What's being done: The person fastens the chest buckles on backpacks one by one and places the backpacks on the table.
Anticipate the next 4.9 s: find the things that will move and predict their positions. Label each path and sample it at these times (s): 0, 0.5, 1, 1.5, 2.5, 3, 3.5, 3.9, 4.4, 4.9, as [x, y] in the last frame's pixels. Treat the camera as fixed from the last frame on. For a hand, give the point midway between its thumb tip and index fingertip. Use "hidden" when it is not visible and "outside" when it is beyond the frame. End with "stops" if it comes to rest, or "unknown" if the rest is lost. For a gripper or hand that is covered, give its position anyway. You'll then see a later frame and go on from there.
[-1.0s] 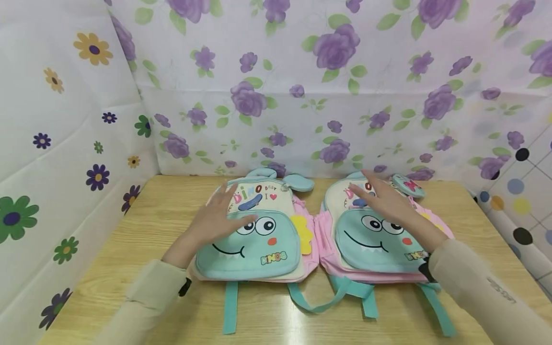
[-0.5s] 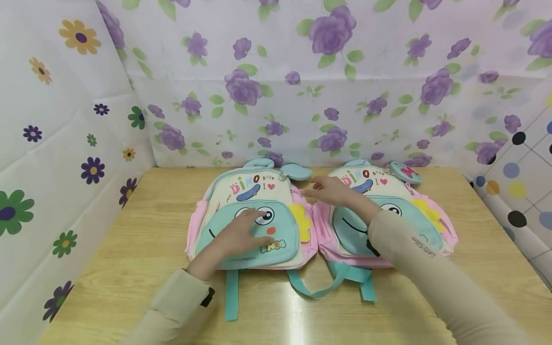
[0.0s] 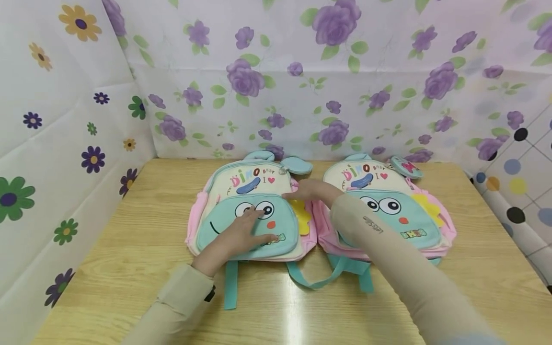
pink and teal dinosaur backpack: [252, 211] [250, 214] [247, 208] [255, 200] [253, 197] [251, 191] [248, 183] [258, 180] [262, 203] [260, 214]
left hand: [268, 221] [267, 225] [270, 205] [281, 202] [235, 207] [213, 218] [203, 216] [204, 199] [207, 202] [215, 204]
right hand: [287, 192] [286, 193] [276, 176] [269, 163] [240, 193] [291, 162] [315, 163] [316, 176] [309, 193] [295, 197]

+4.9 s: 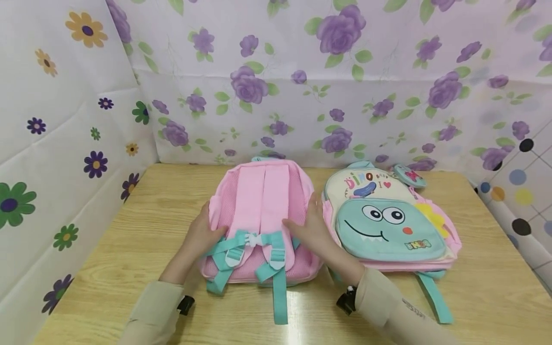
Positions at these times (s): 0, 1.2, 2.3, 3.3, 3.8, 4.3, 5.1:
left hand: [216, 211] [219, 203] [257, 219] [259, 226] [256, 216] stops
right hand: [298, 205] [294, 199] [260, 224] [268, 210] [267, 212] [265, 218] [264, 219]

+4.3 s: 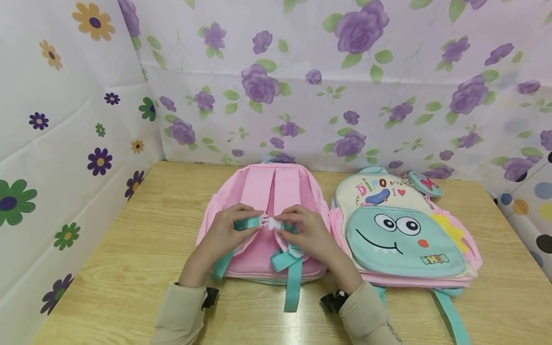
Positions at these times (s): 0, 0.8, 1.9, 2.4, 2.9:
right hand: [272, 224] [272, 225] [270, 220] [271, 224] [292, 210]

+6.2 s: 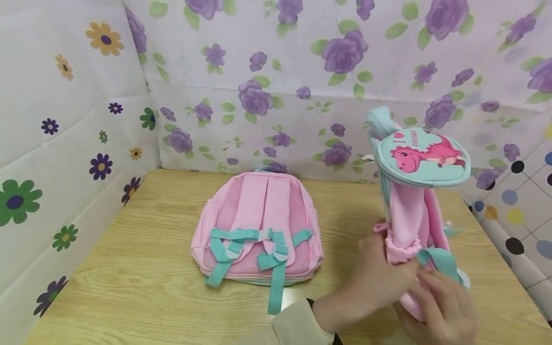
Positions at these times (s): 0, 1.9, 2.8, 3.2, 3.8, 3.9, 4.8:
pink and teal dinosaur backpack: [417, 220] [411, 235] [390, 235] [389, 236] stops
left hand: [410, 244] [338, 212] [334, 221] [359, 217] [403, 230] [397, 232] [390, 255]
right hand: [395, 283] [451, 217] [418, 221] [417, 222] [417, 228] [416, 236] [396, 255]

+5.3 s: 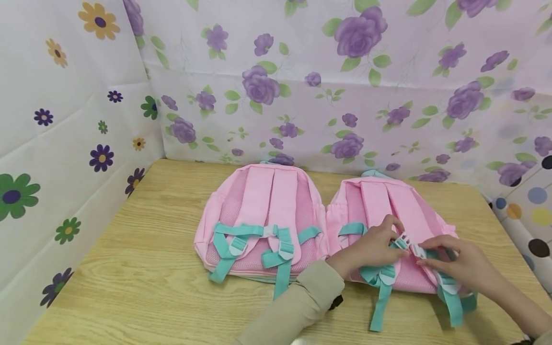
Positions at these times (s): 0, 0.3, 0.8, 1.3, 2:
right hand: [414, 253] [427, 249] [429, 249] [420, 252] unknown

